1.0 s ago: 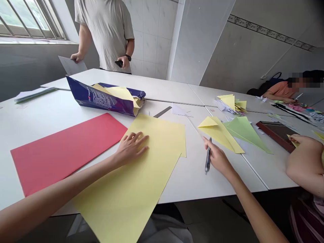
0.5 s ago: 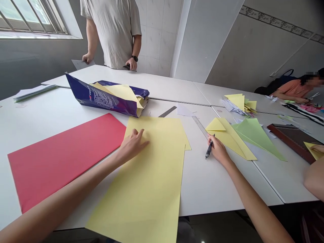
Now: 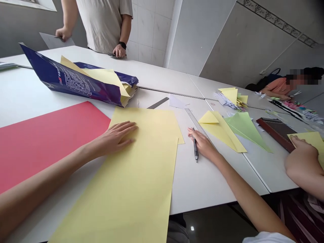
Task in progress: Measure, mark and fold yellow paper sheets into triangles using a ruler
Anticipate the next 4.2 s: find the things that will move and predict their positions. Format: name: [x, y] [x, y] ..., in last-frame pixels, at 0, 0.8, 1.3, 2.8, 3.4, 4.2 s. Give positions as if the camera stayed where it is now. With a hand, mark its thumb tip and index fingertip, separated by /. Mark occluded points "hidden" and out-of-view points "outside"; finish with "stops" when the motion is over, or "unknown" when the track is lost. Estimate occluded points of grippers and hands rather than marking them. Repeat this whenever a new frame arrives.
clear plastic ruler: [197, 126] [199, 128] [199, 131] [189, 137] [152, 162] [158, 166]
black pen: [195, 146] [193, 143] [195, 140] stops
yellow paper sheet: [129, 182] [139, 184] [141, 187] [165, 175] [174, 166] [177, 164]
yellow paper sheet: [146, 126] [146, 126] [146, 126] [134, 131] [128, 137] [127, 136]
left hand: [134, 139]/[137, 127] [129, 145]/[131, 130] [120, 155]/[127, 139] [136, 161]/[132, 146] [139, 159]/[135, 157] [138, 156]/[137, 146]
right hand: [194, 138]/[187, 138] [189, 138]/[186, 130] [200, 129]/[200, 126] [193, 152]/[191, 136] [164, 183]/[159, 167] [171, 188]/[163, 171]

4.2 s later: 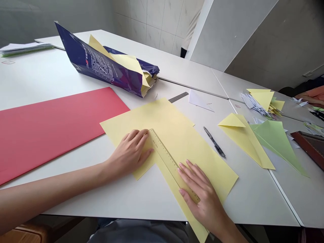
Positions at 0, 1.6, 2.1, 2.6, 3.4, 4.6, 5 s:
yellow paper sheet: [143, 126] [146, 124] [129, 124] [71, 132] [86, 123] stops
left hand: [152, 149]/[151, 138] [138, 123]/[130, 109] [119, 112]/[114, 109] [117, 126]/[118, 112] [153, 155]/[154, 142] stops

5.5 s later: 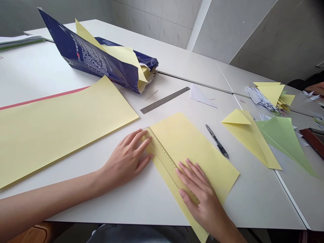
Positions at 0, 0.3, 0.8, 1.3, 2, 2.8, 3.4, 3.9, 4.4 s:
clear plastic ruler: [168, 162] [167, 160] [170, 164] [174, 153] [175, 152] [176, 150] [175, 150] [175, 152] [172, 158]
left hand: [150, 154]/[151, 140] [149, 149]/[152, 136] [160, 153]/[153, 132] [168, 145]/[158, 121] [171, 146]/[159, 120] [175, 146]/[162, 121] [174, 147]/[161, 120] [171, 147]/[159, 120] [167, 147]/[157, 122]
right hand: [182, 190]/[175, 170] [178, 188]/[173, 166] [180, 185]/[175, 160] [185, 171]/[179, 148] [199, 206]/[185, 152] [204, 211]/[186, 162] unknown

